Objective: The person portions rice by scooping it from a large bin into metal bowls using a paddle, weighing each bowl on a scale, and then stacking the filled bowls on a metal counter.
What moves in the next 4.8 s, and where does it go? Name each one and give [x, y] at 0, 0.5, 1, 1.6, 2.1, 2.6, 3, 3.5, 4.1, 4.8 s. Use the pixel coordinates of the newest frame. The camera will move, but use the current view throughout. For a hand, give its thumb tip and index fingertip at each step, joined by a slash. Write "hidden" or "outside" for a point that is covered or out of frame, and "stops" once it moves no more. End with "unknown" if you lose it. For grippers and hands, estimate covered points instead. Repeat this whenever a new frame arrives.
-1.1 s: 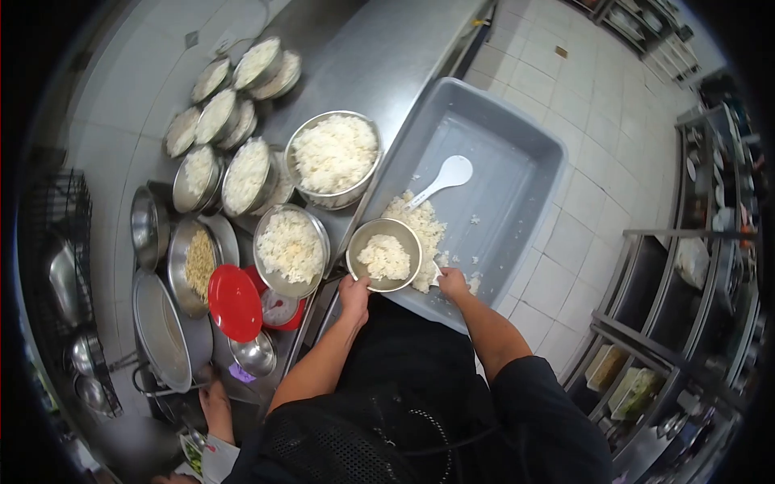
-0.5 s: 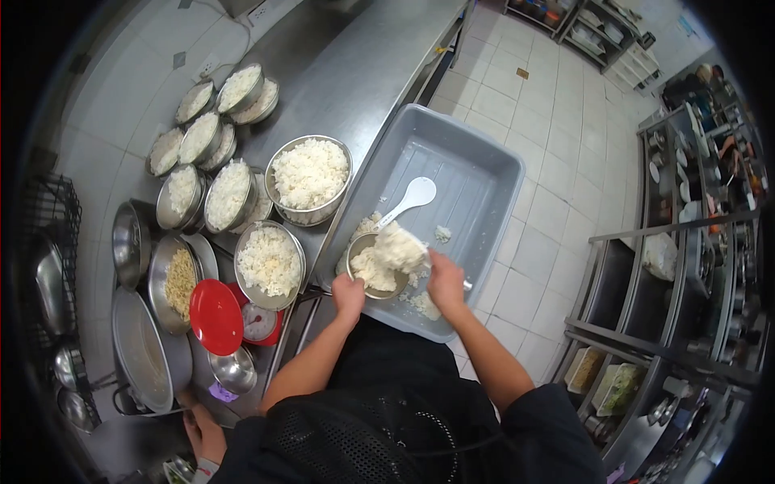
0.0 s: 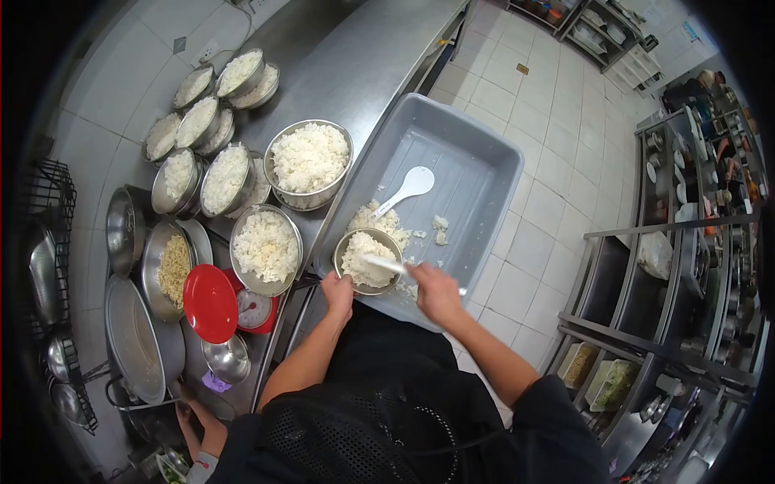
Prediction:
metal bowl of rice: [368, 261] [336, 297] [334, 295] [389, 253] [402, 251] [341, 281] [198, 312] [200, 317] [201, 315] [323, 315]
white slotted rice paddle: [397, 267] [424, 229] [398, 270] [404, 247] [416, 282] [461, 239] [422, 255] [407, 254] [401, 273] [419, 235]
left hand: [349, 276]/[349, 275] [316, 317]/[316, 308] [314, 316]/[314, 307] [371, 269]/[373, 269] [382, 268]/[384, 267] [310, 313]/[310, 298] [205, 349]/[196, 338] [201, 351]/[201, 355] [188, 356]/[199, 355] [290, 341]/[291, 336]
right hand: [423, 285]/[411, 267] [436, 231]/[433, 225] [402, 270]/[394, 265] [424, 289]/[415, 258] [433, 321]/[424, 292] [465, 266]/[465, 251] [426, 269]/[424, 260] [435, 263]/[425, 253] [414, 279]/[405, 269] [444, 255]/[435, 231]

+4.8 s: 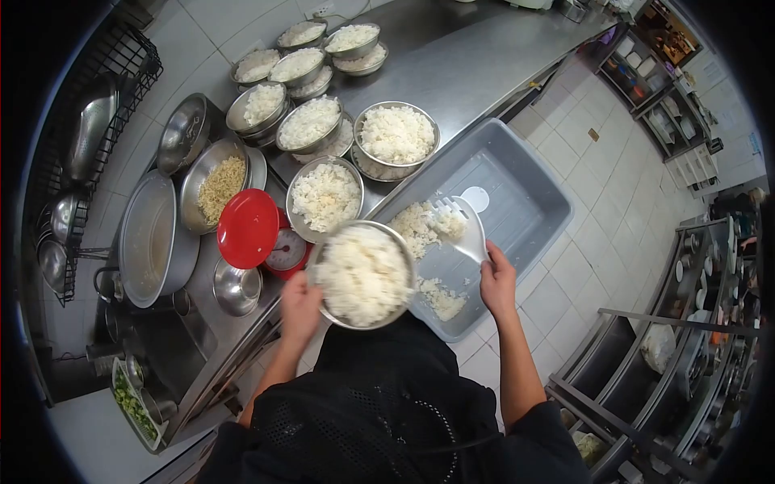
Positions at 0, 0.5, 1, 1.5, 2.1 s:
metal bowl of rice: [362, 275] [401, 271] [372, 279] [388, 272] [432, 261]
white slotted rice paddle: [471, 238] [495, 254] [459, 297] [477, 280] [452, 264]
left hand: [319, 287]/[323, 283] [370, 279]/[364, 283] [341, 292]/[335, 297] [358, 281]/[352, 285] [402, 267]/[399, 272]
right hand: [486, 264]/[486, 240] [511, 265]/[507, 251] [472, 292]/[464, 291] [498, 278]/[481, 274] [461, 314]/[462, 280]

